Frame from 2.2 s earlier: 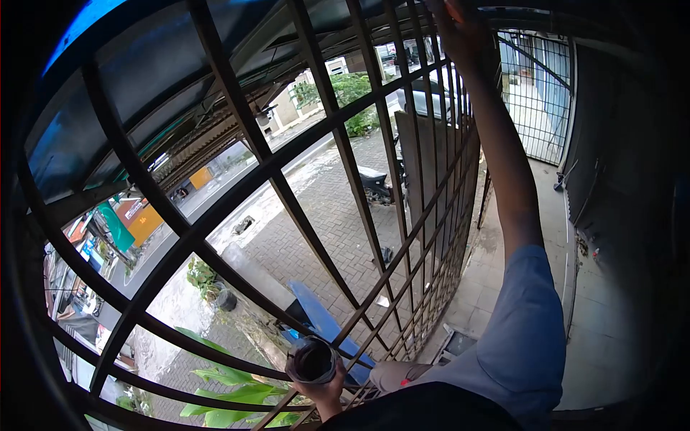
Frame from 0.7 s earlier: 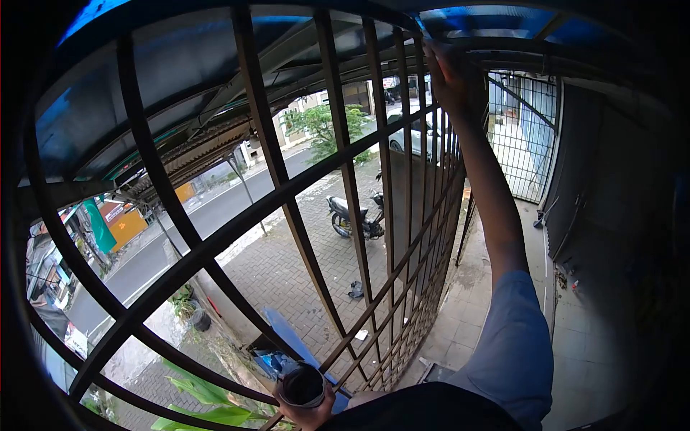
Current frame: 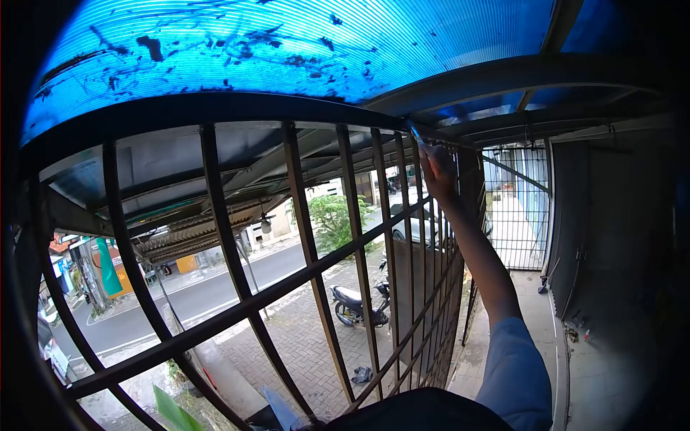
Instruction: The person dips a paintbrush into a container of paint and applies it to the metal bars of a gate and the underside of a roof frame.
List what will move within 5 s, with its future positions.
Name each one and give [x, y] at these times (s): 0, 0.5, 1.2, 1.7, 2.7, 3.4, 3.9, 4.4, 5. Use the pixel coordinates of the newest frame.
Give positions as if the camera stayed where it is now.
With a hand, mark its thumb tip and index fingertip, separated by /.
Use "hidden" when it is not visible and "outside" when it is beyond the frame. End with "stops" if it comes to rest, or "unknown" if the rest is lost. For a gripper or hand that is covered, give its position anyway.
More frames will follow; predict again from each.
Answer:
paintbrush with orange-tipped handle: [424, 145] [436, 137] [444, 138] [444, 138] [445, 139] [439, 142] [445, 142] [434, 146] [429, 147]
left hand: [334, 368]/[294, 359] [334, 381]/[294, 372] [331, 393]/[290, 383] [331, 401]/[290, 391] [328, 409]/[285, 399] [328, 417]/[284, 407] [327, 422]/[281, 412] [324, 427]/[278, 416] [323, 430]/[276, 419]
right hand: [420, 155]/[420, 146] [437, 142]/[434, 136] [457, 138]/[450, 136] [456, 137]/[447, 134] [457, 139]/[448, 136] [448, 139]/[442, 137] [452, 141]/[443, 139] [444, 144]/[435, 142] [444, 145]/[434, 141]

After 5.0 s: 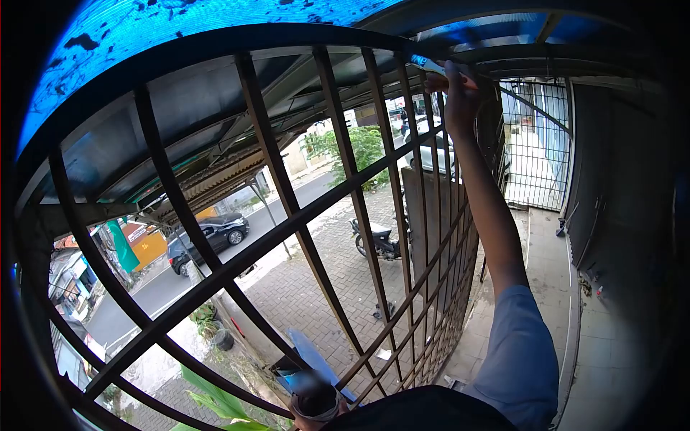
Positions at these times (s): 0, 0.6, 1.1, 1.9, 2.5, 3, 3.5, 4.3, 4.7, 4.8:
paintbrush with orange-tipped handle: [436, 68] [430, 64] [443, 69] [438, 63] [439, 54] [427, 60] [433, 63] [480, 244] [473, 264] [466, 267]
right hand: [454, 65]/[442, 62] [446, 63]/[433, 60] [457, 67]/[447, 63] [448, 64]/[441, 59] [446, 61]/[442, 53] [447, 64]/[437, 57] [446, 64]/[437, 58] [500, 249]/[488, 241] [494, 263]/[479, 260] [488, 265]/[475, 266]

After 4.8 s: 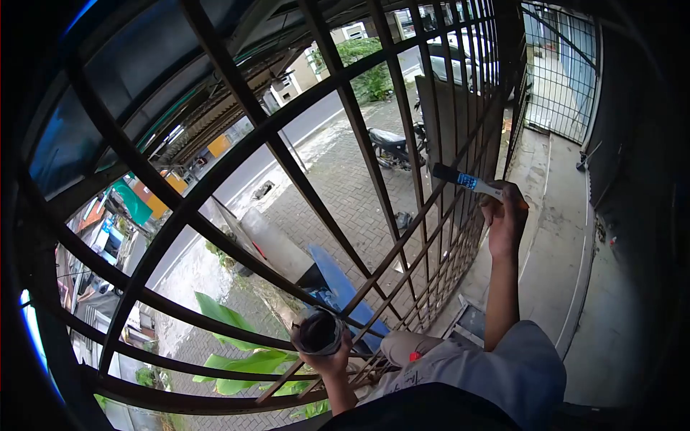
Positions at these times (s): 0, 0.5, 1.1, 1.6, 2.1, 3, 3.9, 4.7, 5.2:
paintbrush with orange-tipped handle: [482, 186] [457, 199] [480, 175] [478, 179] [471, 193] [443, 218] [306, 309] [303, 275] [47, 259]
clear plastic cup of dark paint: [319, 333] [316, 334] [330, 326] stops
right hand: [507, 188]/[492, 186] [498, 189]/[470, 190] [507, 181]/[491, 170] [501, 183]/[490, 166] [498, 182]/[485, 171] [478, 195]/[458, 192] [321, 329]/[310, 310] [376, 259]/[333, 263] [39, 249]/[37, 214]

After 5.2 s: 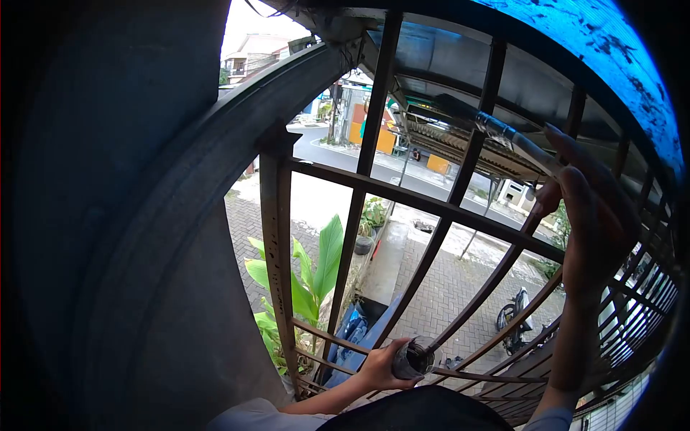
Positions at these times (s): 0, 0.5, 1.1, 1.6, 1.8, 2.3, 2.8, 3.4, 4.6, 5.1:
paintbrush with orange-tipped handle: [523, 144] [452, 69] [450, 37] [424, 45] [419, 53] outside [463, 39] [463, 43] [469, 68] [496, 266]
right hand: [571, 172]/[555, 137] [484, 95]/[475, 75] [483, 62]/[469, 39] [462, 49]/[442, 37] [461, 56]/[441, 39] [509, 1]/outside [485, 39]/[490, 37] [480, 49]/[482, 51] [494, 57]/[500, 73] [569, 182]/[560, 150]

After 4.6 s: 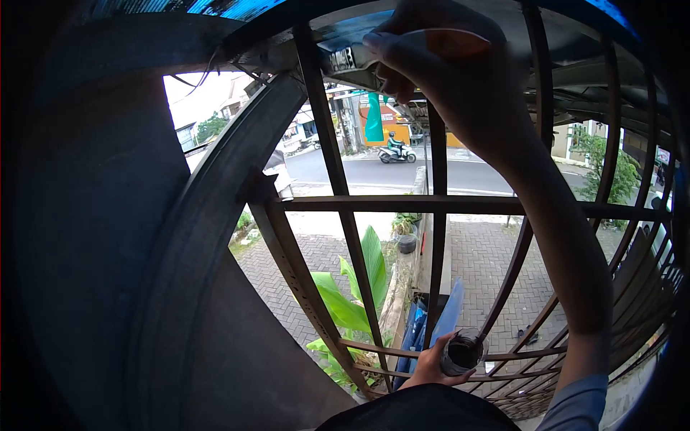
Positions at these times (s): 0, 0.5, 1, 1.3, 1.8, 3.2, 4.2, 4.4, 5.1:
paintbrush with orange-tipped handle: [367, 54] [496, 253] [523, 339] [503, 340] [501, 346] [482, 334] [540, 333] [539, 330] [528, 345]
right hand: [385, 26]/[405, 39] [542, 130]/[519, 91] [536, 339]/[544, 331] [506, 349]/[518, 339] [510, 340]/[518, 337] [474, 342]/[485, 337] [567, 341]/[558, 334] [563, 346]/[555, 336] [534, 385]/[539, 362]

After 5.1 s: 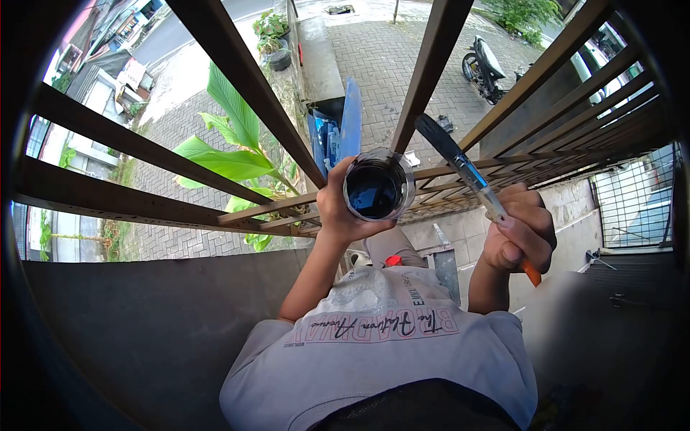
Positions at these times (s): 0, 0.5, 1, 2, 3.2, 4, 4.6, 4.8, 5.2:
paintbrush with orange-tipped handle: [482, 191] [463, 193] [416, 180] [404, 164] [457, 177] hidden hidden hidden hidden
right hand: [504, 267]/[504, 222] [470, 258]/[481, 221] [423, 189]/[427, 177] [401, 172]/[410, 162] [497, 172]/[482, 167] unknown

